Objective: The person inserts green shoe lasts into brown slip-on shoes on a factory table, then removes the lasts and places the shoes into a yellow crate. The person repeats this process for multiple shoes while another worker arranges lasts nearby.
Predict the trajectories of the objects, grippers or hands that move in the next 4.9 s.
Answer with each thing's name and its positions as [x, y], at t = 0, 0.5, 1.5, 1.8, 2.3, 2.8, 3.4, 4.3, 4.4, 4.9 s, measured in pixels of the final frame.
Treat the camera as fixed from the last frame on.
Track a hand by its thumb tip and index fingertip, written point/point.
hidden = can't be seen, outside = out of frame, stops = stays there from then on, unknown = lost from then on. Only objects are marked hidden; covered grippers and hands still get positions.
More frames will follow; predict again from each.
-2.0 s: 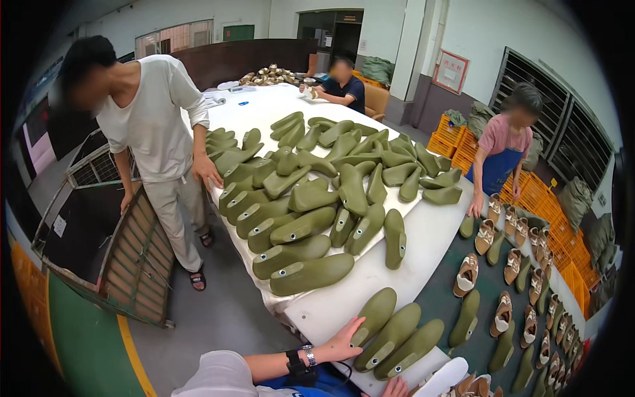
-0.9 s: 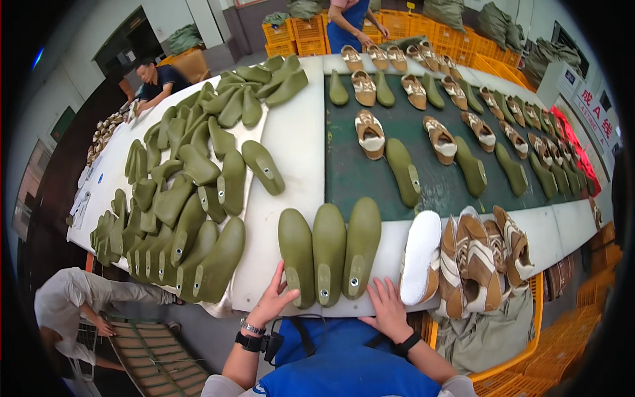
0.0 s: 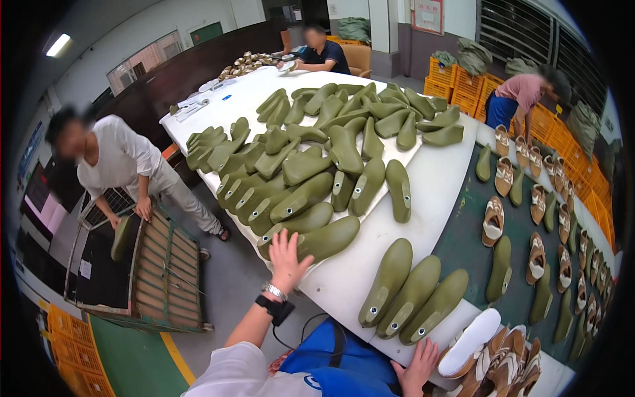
green shoe last: [399, 191] [399, 191] [399, 191] [399, 191] [399, 191] [401, 189] [470, 230] [473, 236] stops
brown and white shoe: [470, 342] [470, 342] [470, 342] [470, 342] [470, 342] [470, 342] [470, 342] [470, 342] [470, 342] [467, 329]
left hand: [312, 259]/[297, 235] [338, 291]/[336, 271] [302, 256]/[290, 247] [298, 252]/[286, 241] [396, 219]/[393, 192] [400, 203]/[402, 189] [467, 248]/[472, 237] [395, 310]/[403, 286] [396, 312]/[403, 288] [392, 309]/[399, 285]
right hand: [395, 363]/[423, 339] [395, 363]/[422, 340] [395, 359]/[422, 336] [389, 359]/[416, 339] [390, 358]/[419, 336] [384, 360]/[413, 336] [380, 358]/[407, 336] [395, 358]/[409, 346] [415, 359]/[428, 352] [432, 355]/[449, 347]

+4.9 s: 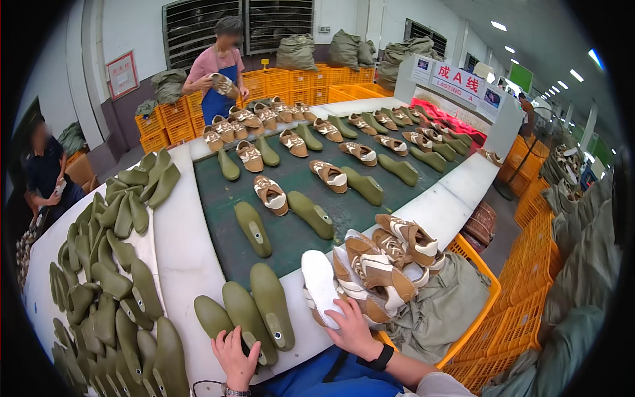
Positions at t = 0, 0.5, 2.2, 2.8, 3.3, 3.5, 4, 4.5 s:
green shoe last: [253, 228] [253, 228] [263, 226] [268, 233] stops
brown and white shoe: [321, 288] [278, 286] [225, 208] stops
green shoe last: [169, 358] [169, 358] [169, 358] [169, 358] [169, 358] [169, 358] [190, 347] [197, 341]
green shoe last: [148, 364] [148, 364] [148, 364] [148, 364] [148, 364] [148, 360] [172, 355] [172, 345]
left hand: [259, 346]/[238, 330] [281, 354]/[273, 330] [275, 232]/[262, 221] [251, 311]/[246, 280] [224, 364]/[199, 353] [163, 380]/[144, 380] [179, 374]/[168, 368] [161, 344]/[143, 333]
right hand: [328, 329]/[328, 313] [325, 314]/[316, 295] [306, 356]/[304, 346] [312, 342]/[309, 332] [304, 348]/[300, 342] stops

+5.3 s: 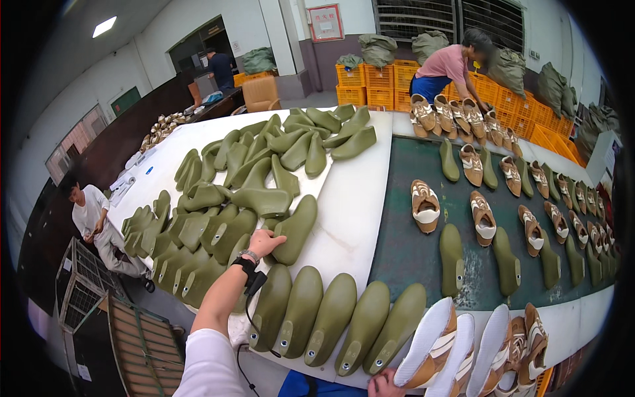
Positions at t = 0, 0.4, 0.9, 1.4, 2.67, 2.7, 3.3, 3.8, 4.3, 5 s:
green shoe last: [296, 229] [341, 232] [350, 234] stops
green shoe last: [272, 228] [318, 221] [326, 228] stops
green shoe last: [262, 201] [262, 201] [273, 204] [268, 188] [306, 222] stops
green shoe last: [229, 271] [229, 271] [229, 271] [229, 271] [235, 271] [235, 271] [251, 259] [283, 225] stops
left hand: [285, 240]/[275, 240] [329, 241]/[320, 236] [307, 215]/[318, 203] [256, 172]/[236, 168] [246, 280]/[234, 249] [246, 288]/[232, 254] [242, 270]/[236, 256] [275, 238]/[276, 232] [253, 341]/[243, 327] [300, 368]/[303, 359]
right hand: [374, 380]/[377, 379] [375, 381]/[377, 380] [372, 390]/[372, 380] [372, 380]/[376, 378] [375, 379]/[378, 377] [375, 379]/[378, 377] [374, 375]/[377, 373] [374, 374]/[377, 370] [374, 362]/[377, 359] [357, 396]/[354, 382]

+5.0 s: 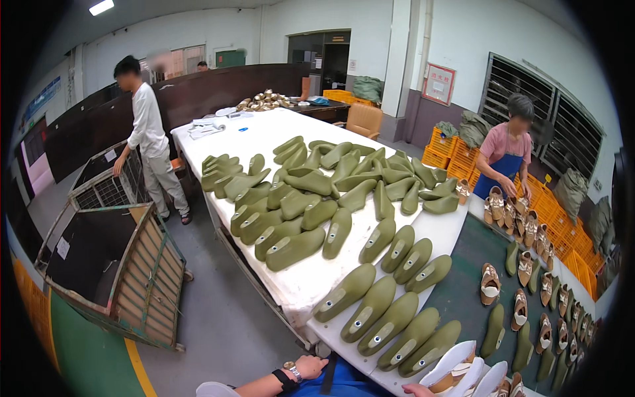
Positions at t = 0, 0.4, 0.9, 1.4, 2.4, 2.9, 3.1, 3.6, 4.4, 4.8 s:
green shoe last: [310, 182] [310, 182] [310, 182] [310, 182] [310, 182] [305, 184] [311, 187] [355, 246] [433, 320] [430, 265]
green shoe last: hidden hidden hidden [315, 160] [313, 182] [317, 202] [305, 199] [318, 204] [368, 244] [368, 244]
left hand: [319, 370]/[325, 363] [311, 380]/[315, 371] [299, 380]/[300, 372] [303, 285]/[313, 276] [298, 174]/[299, 174] [302, 180]/[307, 179] [290, 185]/[296, 183] [316, 180]/[311, 182] [352, 246]/[354, 242] [349, 258]/[339, 232]
right hand: outside/[405, 385] [389, 384]/[390, 362] [382, 380]/[380, 364] [392, 364]/[397, 350] [342, 180]/[348, 174] [314, 192]/[324, 193] [318, 189]/[327, 193] [378, 273]/[371, 277] [451, 362]/[441, 357] [450, 286]/[442, 287]

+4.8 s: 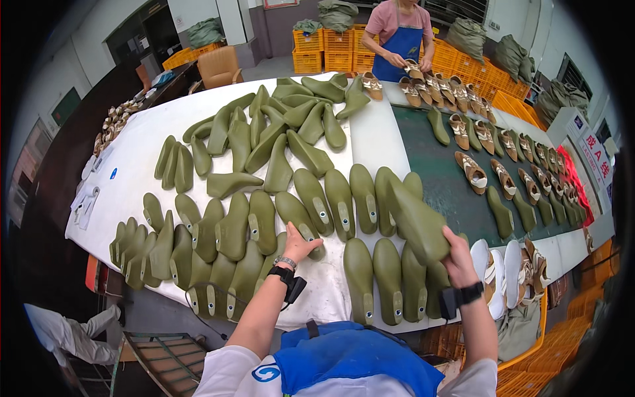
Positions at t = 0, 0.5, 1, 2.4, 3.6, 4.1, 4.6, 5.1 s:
green shoe last: [417, 218] [348, 188] [357, 186] [357, 186] hidden hidden hidden hidden
green shoe last: [233, 184] [233, 184] [233, 184] [212, 169] [363, 279] [362, 270] stops
green shoe last: [457, 262] [457, 262] [457, 262] [457, 262] [472, 216] [468, 195] [475, 192] [483, 190]
left hand: [322, 242]/[289, 220] [318, 240]/[286, 220] [316, 241]/[285, 220] [183, 164]/[187, 163] [375, 289]/[372, 267] [391, 298]/[383, 279] [388, 298]/[381, 280] [391, 294]/[386, 280]
right hand: [446, 228]/[435, 227] [362, 224]/[363, 210] [366, 255]/[364, 244] [397, 289]/[400, 274] [492, 224]/[484, 226] [467, 210]/[474, 207] [477, 209]/[487, 201] [479, 311]/[482, 309]

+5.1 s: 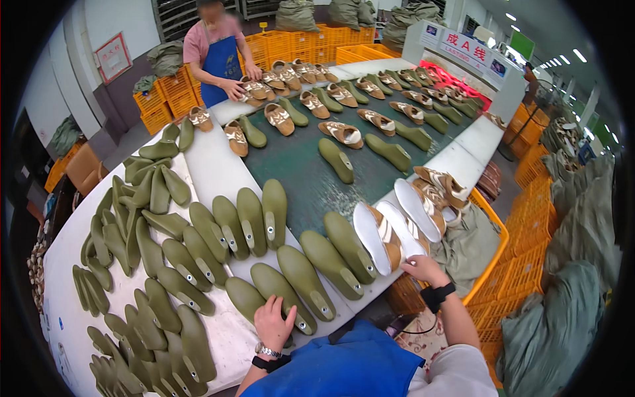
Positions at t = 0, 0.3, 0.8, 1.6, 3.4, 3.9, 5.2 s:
green shoe last: [349, 246] [349, 246] [349, 246] [349, 246] [349, 246] [347, 245] [323, 179]
brown and white shoe: [375, 238] [375, 238] [356, 169] [325, 143] stops
brown and white shoe: [402, 232] [402, 232] [402, 232] [402, 232] [303, 242] [283, 254] [266, 272]
left hand: [293, 309]/[280, 300] [293, 310]/[280, 300] [289, 313]/[276, 304] [284, 320]/[269, 309] [303, 254]/[311, 243] [271, 259]/[286, 250] [260, 278]/[266, 269]
right hand: [401, 267]/[407, 261] [394, 257]/[398, 256] [376, 180]/[375, 169] [335, 173]/[328, 165] [342, 302]/[330, 278] [357, 273]/[352, 250] [333, 237]/[323, 223]

